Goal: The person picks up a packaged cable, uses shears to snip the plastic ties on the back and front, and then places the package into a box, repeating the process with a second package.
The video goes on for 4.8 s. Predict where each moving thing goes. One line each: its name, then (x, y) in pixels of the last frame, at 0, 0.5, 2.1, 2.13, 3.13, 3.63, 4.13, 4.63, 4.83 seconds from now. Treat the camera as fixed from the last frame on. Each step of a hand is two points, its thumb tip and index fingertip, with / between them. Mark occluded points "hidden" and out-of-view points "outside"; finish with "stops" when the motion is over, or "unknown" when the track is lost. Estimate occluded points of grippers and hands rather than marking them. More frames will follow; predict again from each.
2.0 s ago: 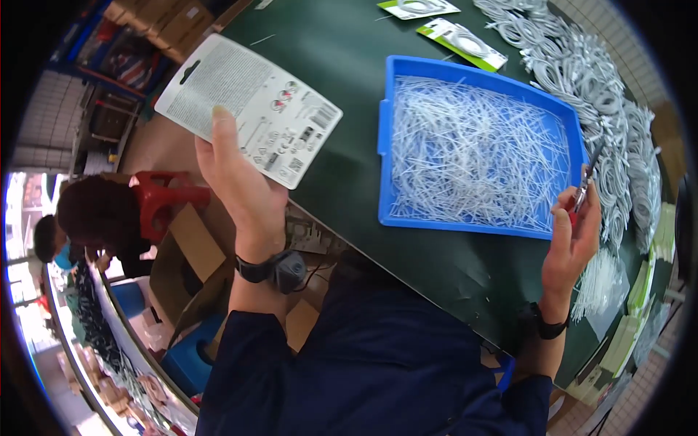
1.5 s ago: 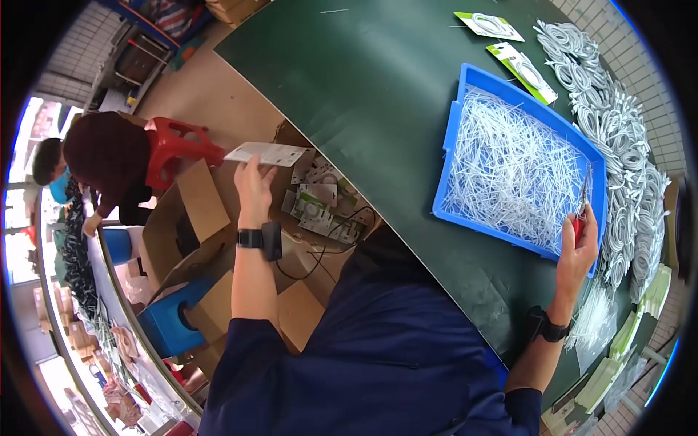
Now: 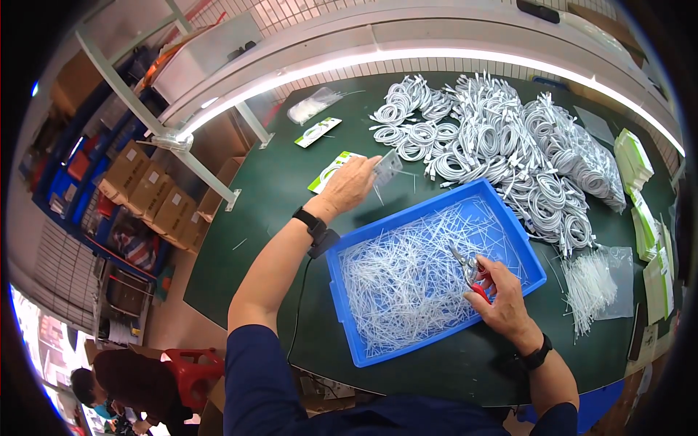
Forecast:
red-handled metal shears: (472, 274) (464, 281) (464, 332) (463, 331) (445, 345) (443, 344) (441, 340) (482, 294) (470, 279)
green and white cable package: (385, 169) (382, 269) (415, 316) (417, 317) (423, 311) (420, 313) (422, 309) (403, 272) (360, 253)
left hand: (372, 187)/(379, 167) (360, 250)/(374, 240) (396, 294)/(402, 278) (397, 294)/(403, 278) (408, 297)/(411, 278) (405, 300)/(409, 279) (407, 297)/(410, 278) (383, 277)/(389, 256) (339, 237)/(355, 237)
right hand: (468, 298)/(478, 257) (467, 308)/(475, 260) (472, 352)/(476, 310) (471, 353)/(475, 311) (450, 369)/(457, 324) (447, 368)/(454, 325) (445, 363)/(453, 325) (477, 327)/(487, 280) (467, 314)/(473, 262)

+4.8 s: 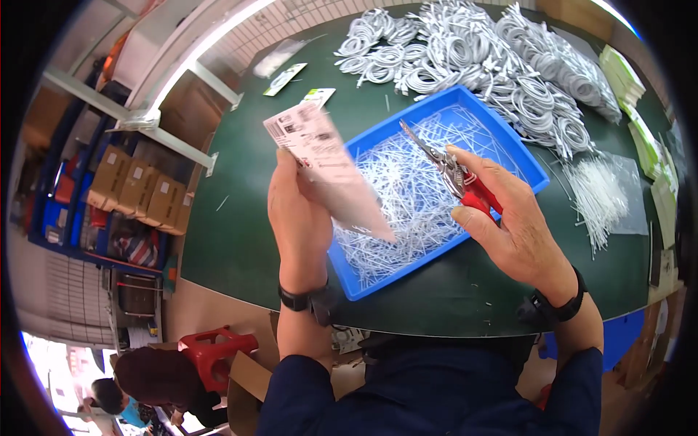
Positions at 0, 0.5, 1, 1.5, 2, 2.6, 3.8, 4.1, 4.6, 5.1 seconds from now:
red-handled metal shears: (455, 174) (387, 229) (385, 217) (399, 209) (431, 200) (473, 139) (460, 148) (460, 147) (449, 155) (433, 189)
green and white cable package: (327, 169) (295, 199) (324, 209) (333, 208) (389, 216) (291, 214) hidden hidden hidden hidden
green and white cable package: (316, 100) (316, 100) (316, 100) (316, 100) (316, 100) (316, 100) (310, 104) (311, 105) (284, 118) (350, 163)
left hand: (299, 154)/(318, 152) (300, 153)/(318, 173) (331, 162)/(353, 185) (340, 169)/(364, 189) (372, 160)/(392, 181) (258, 164)/(300, 175) (308, 126)/(297, 121) (314, 122)/(303, 107) (263, 116)/(272, 111) (329, 163)/(337, 144)
right hand: (461, 217)/(454, 154) (412, 264)/(393, 207) (412, 253)/(392, 193) (419, 241)/(401, 186) (404, 220)/(410, 180) (445, 189)/(444, 157) (457, 176)/(460, 139) (454, 175)/(455, 132) (445, 187)/(442, 136) (442, 224)/(441, 157)

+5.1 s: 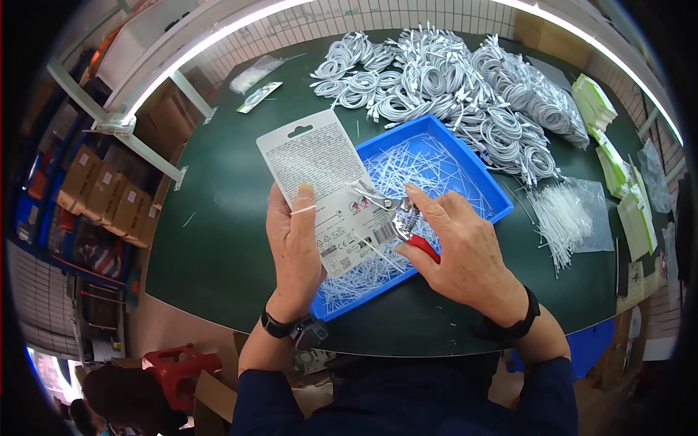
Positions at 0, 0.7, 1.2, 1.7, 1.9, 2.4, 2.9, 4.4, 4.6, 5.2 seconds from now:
red-handled metal shears: (402, 217) (422, 241) (409, 252) (414, 250) (418, 254) (414, 260) (410, 262) (397, 265) (375, 269) (380, 269)
green and white cable package: (327, 192) (373, 213) (380, 216) (372, 210) (344, 200) (346, 202) (346, 204) (282, 220) (273, 224) (289, 229)
left hand: (304, 188)/(311, 169) (365, 207)/(366, 193) (368, 202)/(375, 193) (352, 191)/(364, 181) (318, 183)/(338, 173) (318, 185)/(338, 173) (322, 188)/(337, 178) (288, 161)/(302, 207) (282, 164)/(298, 212) (280, 180)/(316, 222)
right hand: (410, 251)/(413, 187) (429, 268)/(437, 215) (417, 285)/(420, 229) (423, 281)/(425, 228) (427, 282)/(425, 230) (424, 286)/(420, 233) (420, 287)/(417, 236) (415, 292)/(404, 244) (397, 297)/(383, 250) (401, 290)/(384, 249)

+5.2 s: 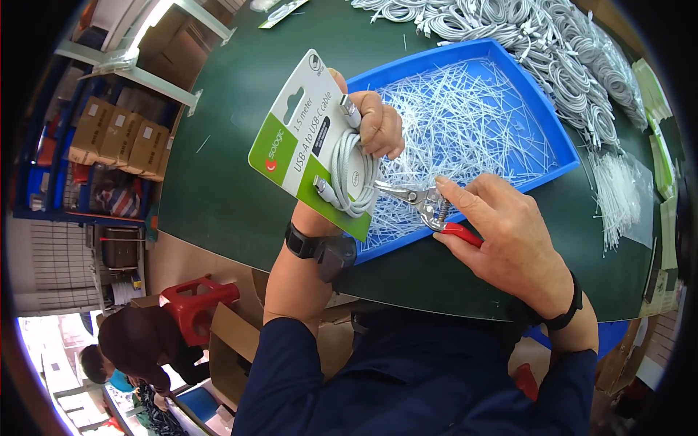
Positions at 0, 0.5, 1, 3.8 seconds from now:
red-handled metal shears: (430, 206) (461, 176) (426, 184) (538, 183)
left hand: (310, 84)/(355, 140) (327, 81)/(354, 137) (331, 87)/(360, 143) (317, 32)/(310, 27)
right hand: (451, 234)/(439, 182) (435, 204)/(447, 165) (401, 201)/(412, 172) (520, 192)/(548, 176)

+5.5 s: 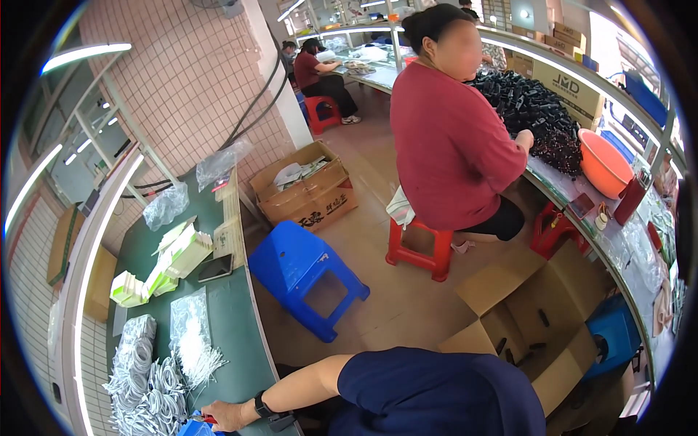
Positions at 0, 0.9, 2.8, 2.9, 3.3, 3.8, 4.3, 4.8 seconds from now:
red-handled metal shears: (204, 417) (202, 414) outside outside outside outside outside outside
right hand: (211, 432)/(205, 419) (204, 427)/(199, 414) outside outside outside outside outside outside

